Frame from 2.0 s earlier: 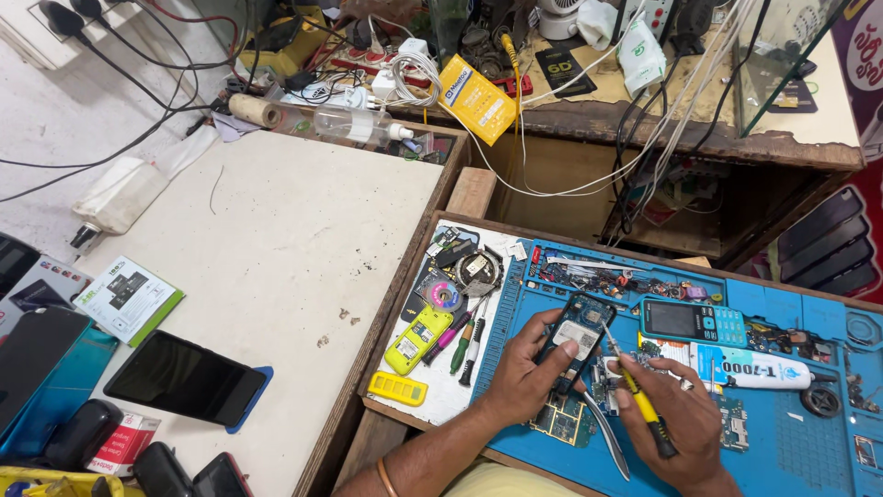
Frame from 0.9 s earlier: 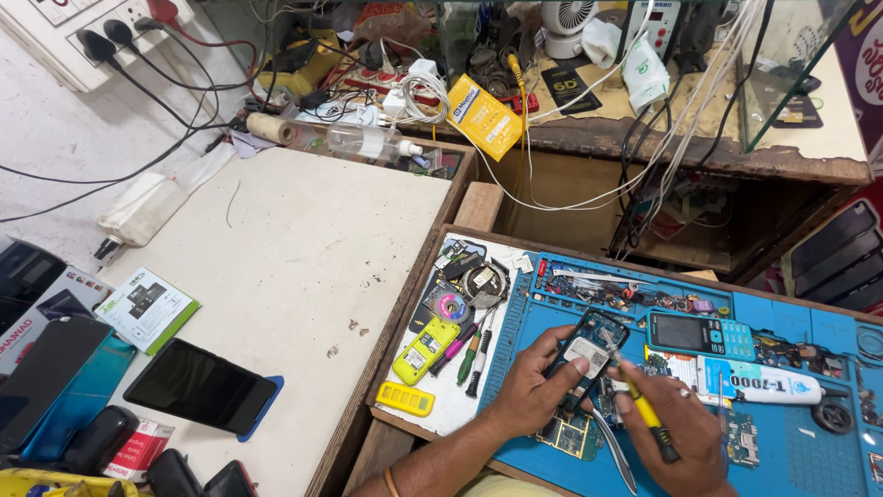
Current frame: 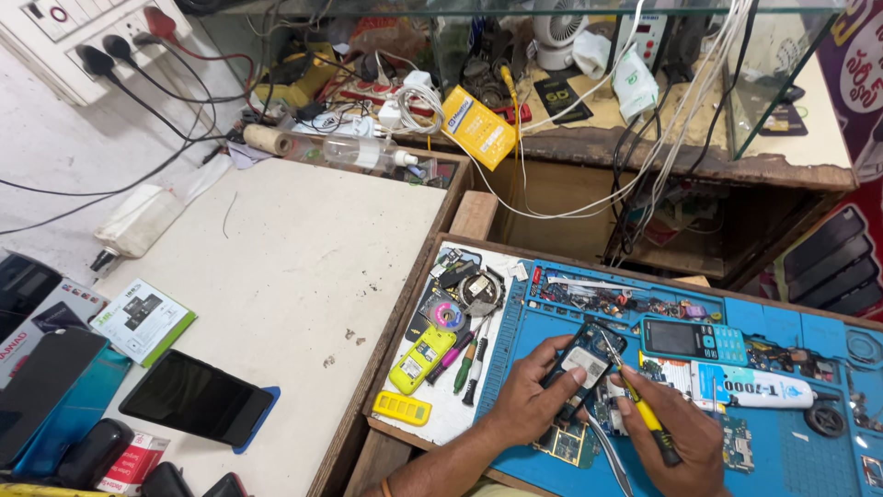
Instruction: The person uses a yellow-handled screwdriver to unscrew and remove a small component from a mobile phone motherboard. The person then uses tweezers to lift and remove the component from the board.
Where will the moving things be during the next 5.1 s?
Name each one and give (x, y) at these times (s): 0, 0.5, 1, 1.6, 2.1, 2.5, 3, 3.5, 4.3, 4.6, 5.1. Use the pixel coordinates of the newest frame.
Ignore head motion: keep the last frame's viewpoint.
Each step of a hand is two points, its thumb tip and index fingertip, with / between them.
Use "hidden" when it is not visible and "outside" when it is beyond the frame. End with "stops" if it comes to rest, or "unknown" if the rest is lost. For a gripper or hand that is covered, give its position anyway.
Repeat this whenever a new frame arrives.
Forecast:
opened black mobile phone: (581, 367) (585, 370) (586, 370) (578, 364) (566, 357) (567, 356) (579, 366) (573, 362) (581, 370) (581, 370) (574, 364)
left hand: (579, 371)/(587, 344) (585, 378)/(585, 352) (586, 380)/(587, 351) (578, 371)/(579, 343) (567, 359)/(569, 334) (567, 360)/(569, 335) (576, 370)/(578, 341) (572, 367)/(575, 340) (580, 375)/(583, 347) (580, 376)/(584, 346) (573, 367)/(578, 338)
right hand: (620, 406)/(627, 369) (621, 409)/(625, 376) (621, 410)/(629, 374) (628, 400)/(631, 369) (617, 404)/(617, 374) stops

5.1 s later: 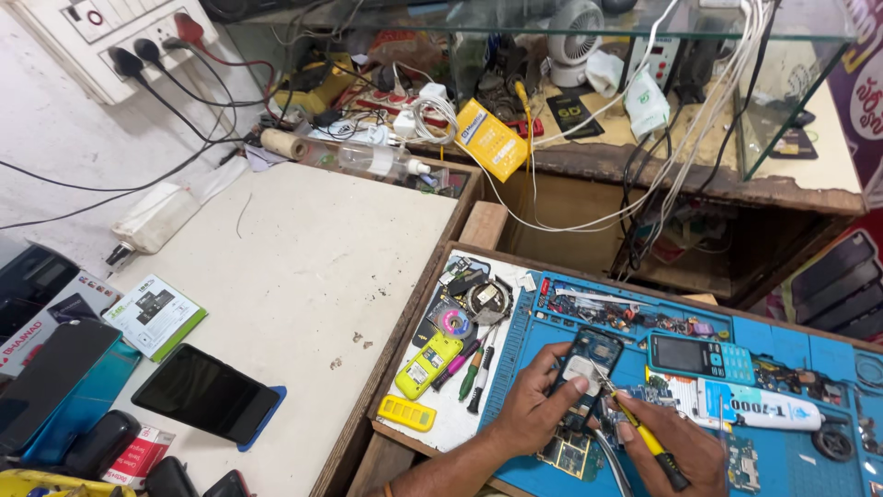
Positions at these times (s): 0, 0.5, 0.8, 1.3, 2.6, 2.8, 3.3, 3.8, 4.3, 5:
yellow-handled screwdriver: (644, 432) (650, 421) (652, 420) (644, 423) (652, 424) (653, 422) (656, 422) (654, 425) (652, 423) (660, 418)
left hand: (582, 379)/(587, 350) (577, 373)/(583, 345) (577, 375)/(582, 347) (576, 376)/(581, 348) (590, 388)/(595, 357) (589, 387)/(594, 356) (589, 388)/(596, 357) (592, 391)/(596, 357) (594, 392)/(600, 363) (579, 374)/(584, 342)
right hand: (625, 426)/(625, 393) (632, 419)/(634, 386) (631, 420)/(634, 388) (626, 420)/(629, 392) (635, 419)/(643, 390) (636, 418)/(644, 389) (636, 418)/(646, 388) (636, 420)/(645, 391) (635, 419)/(643, 390) (645, 414)/(650, 387)

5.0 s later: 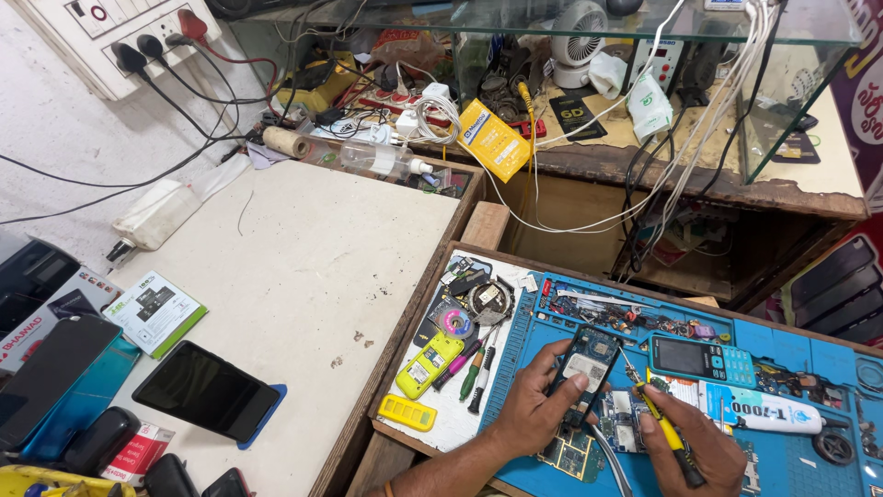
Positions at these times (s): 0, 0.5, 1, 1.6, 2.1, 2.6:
yellow-handled screwdriver: (662, 421) (638, 436) (638, 433) (678, 426) (654, 437) (637, 441)
left hand: (582, 377)/(587, 344) (585, 380)/(588, 349) (585, 379)/(589, 348) (590, 390)/(591, 351) (563, 361)/(558, 347) (570, 371)/(561, 344)
right hand: (647, 418)/(653, 390) (624, 429)/(627, 401) (621, 431)/(625, 399) (657, 419)/(660, 393) (635, 428)/(642, 401) (619, 438)/(620, 408)

